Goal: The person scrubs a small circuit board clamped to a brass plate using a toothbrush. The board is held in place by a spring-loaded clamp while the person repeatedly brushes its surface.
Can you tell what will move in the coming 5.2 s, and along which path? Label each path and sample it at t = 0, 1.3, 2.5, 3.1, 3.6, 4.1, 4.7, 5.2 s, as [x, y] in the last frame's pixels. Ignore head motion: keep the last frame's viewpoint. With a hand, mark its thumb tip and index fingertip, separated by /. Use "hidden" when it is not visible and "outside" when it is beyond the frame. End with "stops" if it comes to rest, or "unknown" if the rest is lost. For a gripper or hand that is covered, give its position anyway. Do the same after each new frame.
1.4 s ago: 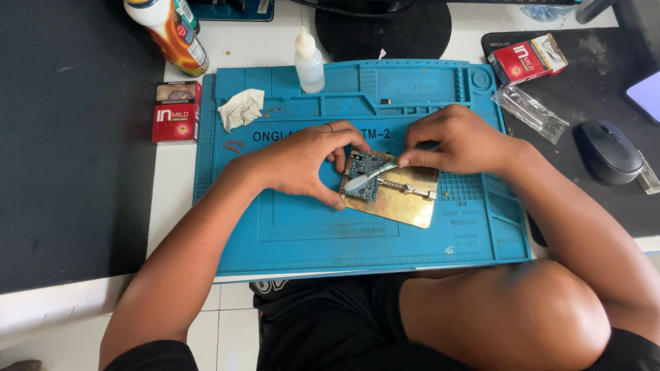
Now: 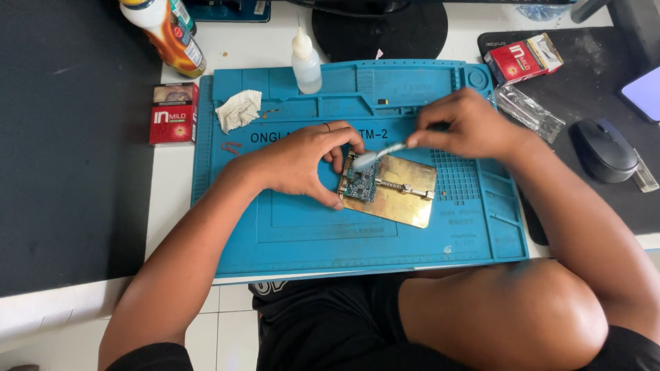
light blue-green toothbrush: [399, 146] [384, 174] [385, 160] [390, 147] [380, 171] [387, 159] [396, 143] [389, 154]
right hand: [406, 145]/[421, 144] [385, 171]/[404, 169] [391, 154]/[407, 156] [398, 145]/[414, 143] [382, 168]/[400, 165] [394, 154]/[410, 153] [402, 140]/[418, 140] [395, 151]/[411, 150]

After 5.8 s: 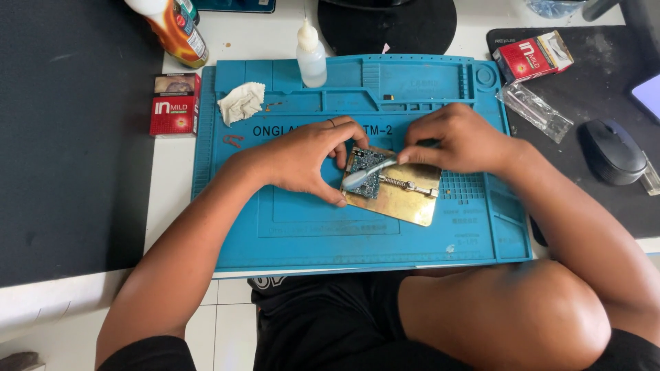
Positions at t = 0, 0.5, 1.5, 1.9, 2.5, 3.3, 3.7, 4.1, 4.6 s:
light blue-green toothbrush: [388, 163] [398, 150] [405, 141] [411, 134] [392, 165] [391, 167] [392, 167] [395, 163] [407, 140]
right hand: [395, 156]/[412, 157] [404, 146]/[421, 144] [410, 136]/[425, 137] [418, 132]/[431, 130] [394, 161]/[409, 159] [393, 164]/[408, 162] [394, 162]/[409, 162] [399, 157]/[413, 159] [415, 137]/[428, 135]

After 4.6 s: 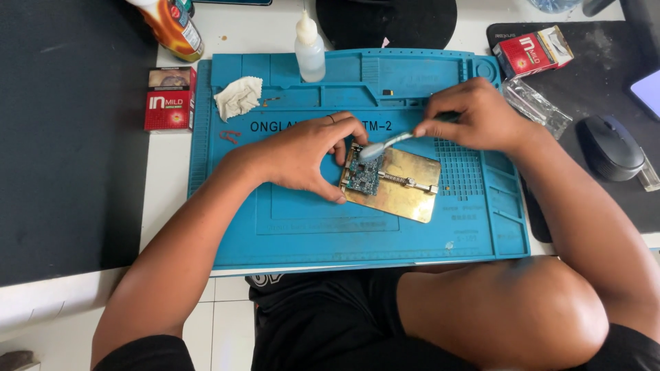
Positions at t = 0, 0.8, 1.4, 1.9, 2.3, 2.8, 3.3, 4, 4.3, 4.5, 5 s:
light blue-green toothbrush: [405, 136] [408, 133] [391, 158] [393, 162] [392, 161] [408, 136] [409, 137] [400, 153] [390, 166] [405, 141] [399, 144]
right hand: [413, 133]/[427, 131] [413, 135]/[428, 133] [395, 156]/[410, 153] [396, 156]/[409, 155] [394, 157]/[409, 154] [414, 133]/[434, 134] [416, 133]/[434, 133] [407, 148]/[419, 148] [392, 163]/[405, 162] [411, 137]/[425, 138] [406, 137]/[421, 141]

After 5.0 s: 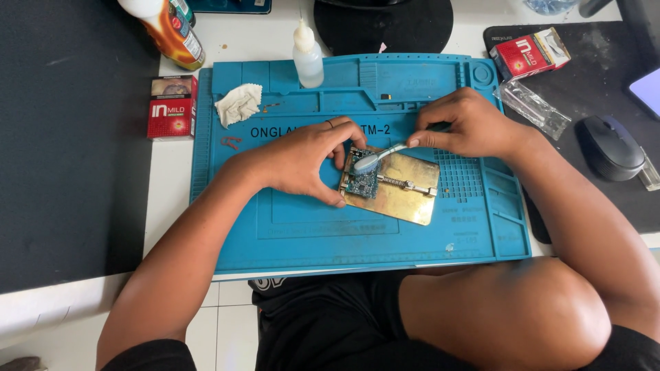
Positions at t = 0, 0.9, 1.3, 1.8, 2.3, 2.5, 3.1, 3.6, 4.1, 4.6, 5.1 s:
light blue-green toothbrush: [399, 147] [391, 159] [387, 167] [387, 164] [407, 135] [385, 174] [406, 133] [391, 165] [388, 170] [405, 139] [404, 139]
right hand: [405, 140]/[421, 143] [396, 155]/[410, 154] [392, 166]/[406, 162] [390, 159]/[405, 160] [415, 131]/[432, 133] [384, 172]/[402, 166] [412, 131]/[430, 131] [394, 159]/[411, 160] [388, 164]/[406, 166] [410, 136]/[426, 136] [412, 139]/[427, 137]

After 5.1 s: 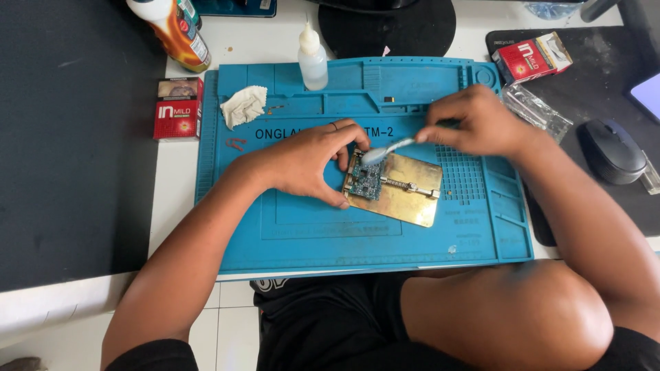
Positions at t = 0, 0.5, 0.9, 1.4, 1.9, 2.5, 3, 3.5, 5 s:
light blue-green toothbrush: [407, 141] [388, 179] [391, 172] [397, 155] [404, 145] [392, 164] [391, 156] [397, 150] [390, 162]
right hand: [415, 141]/[430, 139] [389, 177]/[406, 171] [393, 169]/[408, 167] [405, 150]/[421, 149] [408, 143]/[422, 141] [398, 158]/[411, 155] [401, 151]/[409, 147] [408, 147]/[412, 143] [400, 158]/[398, 150]

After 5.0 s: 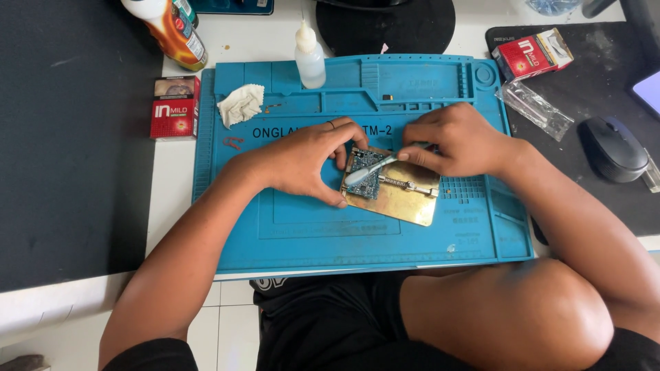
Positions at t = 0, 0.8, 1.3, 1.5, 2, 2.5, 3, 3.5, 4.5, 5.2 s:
light blue-green toothbrush: [391, 160] [388, 163] [398, 146] [389, 162] [385, 170] [388, 163] [399, 151] [409, 134] [391, 164] [403, 143]
right hand: [400, 156]/[398, 148] [399, 160]/[396, 151] [407, 142]/[411, 138] [398, 158]/[403, 153] [392, 167]/[397, 161] [396, 157]/[401, 157] [407, 147]/[415, 148] [413, 131]/[424, 131] [397, 161]/[408, 158] [410, 143]/[422, 140]

